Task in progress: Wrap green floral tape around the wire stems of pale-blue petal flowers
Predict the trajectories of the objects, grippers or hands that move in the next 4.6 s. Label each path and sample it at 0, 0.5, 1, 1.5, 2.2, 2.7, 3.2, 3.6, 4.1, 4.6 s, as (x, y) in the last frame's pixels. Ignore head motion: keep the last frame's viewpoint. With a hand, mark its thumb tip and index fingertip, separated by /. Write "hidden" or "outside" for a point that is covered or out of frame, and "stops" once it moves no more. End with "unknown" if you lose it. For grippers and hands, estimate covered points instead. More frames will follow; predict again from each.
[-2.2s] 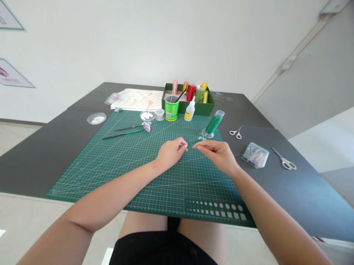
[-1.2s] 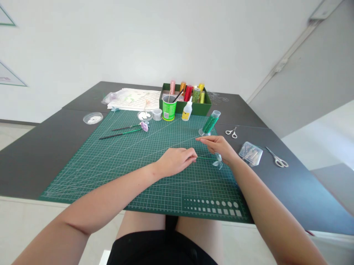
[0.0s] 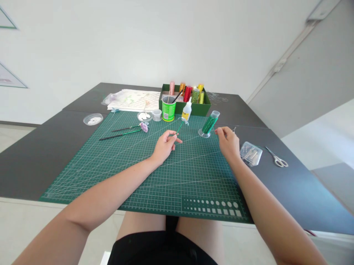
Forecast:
pale-blue petal flower with green-wrapped stem: (181, 127) (188, 134) (195, 143) (206, 163) (207, 153) (203, 159) (207, 159) (196, 138) (189, 132) (194, 137)
left hand: (177, 135)/(177, 136) (183, 140)/(184, 140) (186, 149)/(186, 150) (193, 162)/(192, 164) (194, 155)/(194, 155) (192, 160)/(191, 161) (195, 161)/(197, 157) (189, 145)/(190, 143) (184, 140)/(183, 140) (190, 145)/(189, 144)
right hand: (217, 128)/(214, 134) (187, 146)/(182, 141) (195, 145)/(191, 148) (199, 139)/(195, 141) (197, 141)/(194, 144) (202, 139)/(197, 139) (197, 142)/(193, 144) (195, 147)/(192, 150) (203, 136)/(201, 135) (189, 142)/(185, 143)

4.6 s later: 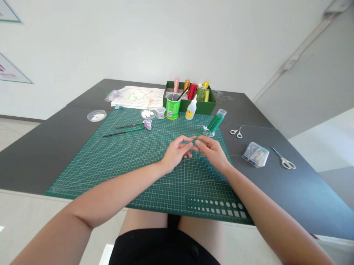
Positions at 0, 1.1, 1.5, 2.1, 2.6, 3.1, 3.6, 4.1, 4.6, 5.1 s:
pale-blue petal flower with green-wrapped stem: (199, 135) (194, 136) (202, 154) (214, 166) (212, 149) (179, 120) (168, 116) (183, 122) (196, 131) (196, 133)
left hand: (195, 144)/(193, 143) (186, 140)/(187, 143) (193, 153)/(192, 157) (200, 165)/(199, 168) (197, 152)/(198, 153) (176, 129)/(177, 127) (167, 124)/(169, 122) (181, 131)/(182, 130) (191, 139)/(193, 139) (190, 140)/(190, 142)
right hand: (193, 141)/(189, 141) (194, 147)/(191, 150) (201, 147)/(198, 149) (206, 138)/(201, 137) (200, 147)/(197, 148) (214, 137)/(210, 139) (292, 134)/(288, 130) (280, 132)/(276, 122) (191, 141)/(187, 137) (194, 145)/(189, 148)

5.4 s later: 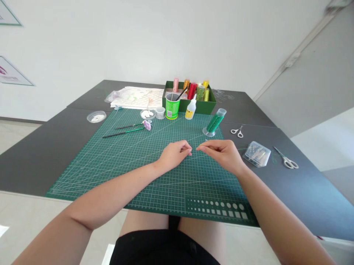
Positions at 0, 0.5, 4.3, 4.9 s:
pale-blue petal flower with green-wrapped stem: (199, 152) (212, 167) hidden hidden
left hand: (190, 150)/(191, 153) (199, 164)/(199, 167) unknown
right hand: (199, 148)/(196, 153) (208, 136)/(204, 136) (310, 117)/(329, 118) unknown

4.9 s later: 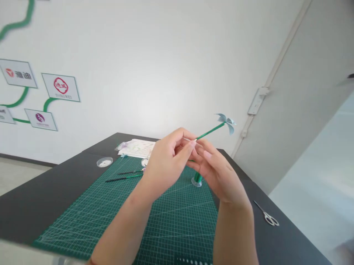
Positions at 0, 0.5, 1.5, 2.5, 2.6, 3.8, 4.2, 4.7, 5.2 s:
pale-blue petal flower with green-wrapped stem: (212, 130) (203, 145) (218, 183) (189, 129) (191, 129) (197, 139) (203, 181) (219, 184) (179, 121)
left hand: (196, 143)/(199, 145) (187, 152)/(190, 152) (191, 181)/(191, 191) (175, 140)/(178, 140) (177, 140)/(180, 141) (182, 147)/(182, 147) (185, 176)/(185, 183) (195, 177)/(195, 186) (169, 133)/(170, 128)
right hand: (198, 149)/(185, 140) (197, 159)/(190, 161) (199, 150)/(195, 149) (232, 145)/(230, 147) (221, 152)/(214, 151) (194, 163)/(183, 171) (219, 164)/(209, 161) (202, 143)/(196, 145) (204, 148)/(196, 151)

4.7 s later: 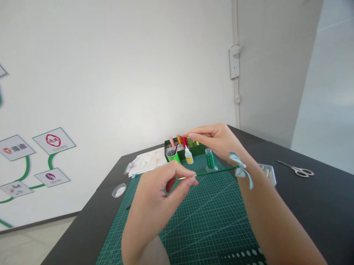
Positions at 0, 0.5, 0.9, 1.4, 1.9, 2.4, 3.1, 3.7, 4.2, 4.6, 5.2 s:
pale-blue petal flower with green-wrapped stem: (217, 172) (150, 127) (156, 126) (171, 130) (164, 133) (207, 177) (170, 136) (146, 127) (176, 125) (178, 125) (176, 129)
left hand: (191, 175)/(194, 184) (145, 143)/(145, 138) (150, 143)/(149, 138) (164, 144)/(163, 140) (158, 145)/(158, 145) (187, 178)/(191, 185) (159, 155)/(161, 157) (146, 141)/(147, 138) (175, 138)/(177, 137) (176, 138)/(172, 135) (178, 141)/(173, 132)
right hand: (186, 136)/(183, 140) (189, 140)/(185, 146) (186, 136)/(180, 137) (166, 148)/(159, 145) (171, 154)/(168, 163) (195, 140)/(182, 145) (187, 150)/(178, 156) (204, 130)/(197, 123) (175, 136)/(173, 122) (175, 134)/(175, 139) (172, 137)/(173, 141)

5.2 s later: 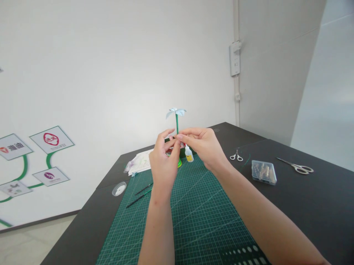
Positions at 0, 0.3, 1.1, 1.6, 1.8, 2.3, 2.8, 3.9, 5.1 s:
pale-blue petal flower with green-wrapped stem: (178, 127) (172, 132) (169, 142) (169, 143) (168, 143) (169, 144) (170, 138) (159, 143) (183, 124)
left hand: (180, 139)/(174, 129) (171, 137)/(171, 133) (169, 138)/(167, 133) (170, 140)/(171, 137) (169, 142)/(172, 141) (171, 141)/(171, 143) (169, 138)/(171, 134) (163, 138)/(171, 132) (176, 139)/(181, 144)
right hand: (174, 135)/(175, 138) (169, 139)/(171, 144) (168, 152)/(171, 157) (172, 153)/(174, 159) (172, 154)/(174, 162) (170, 155)/(170, 162) (170, 147)/(170, 154) (172, 152)/(168, 157) (183, 136)/(180, 142)

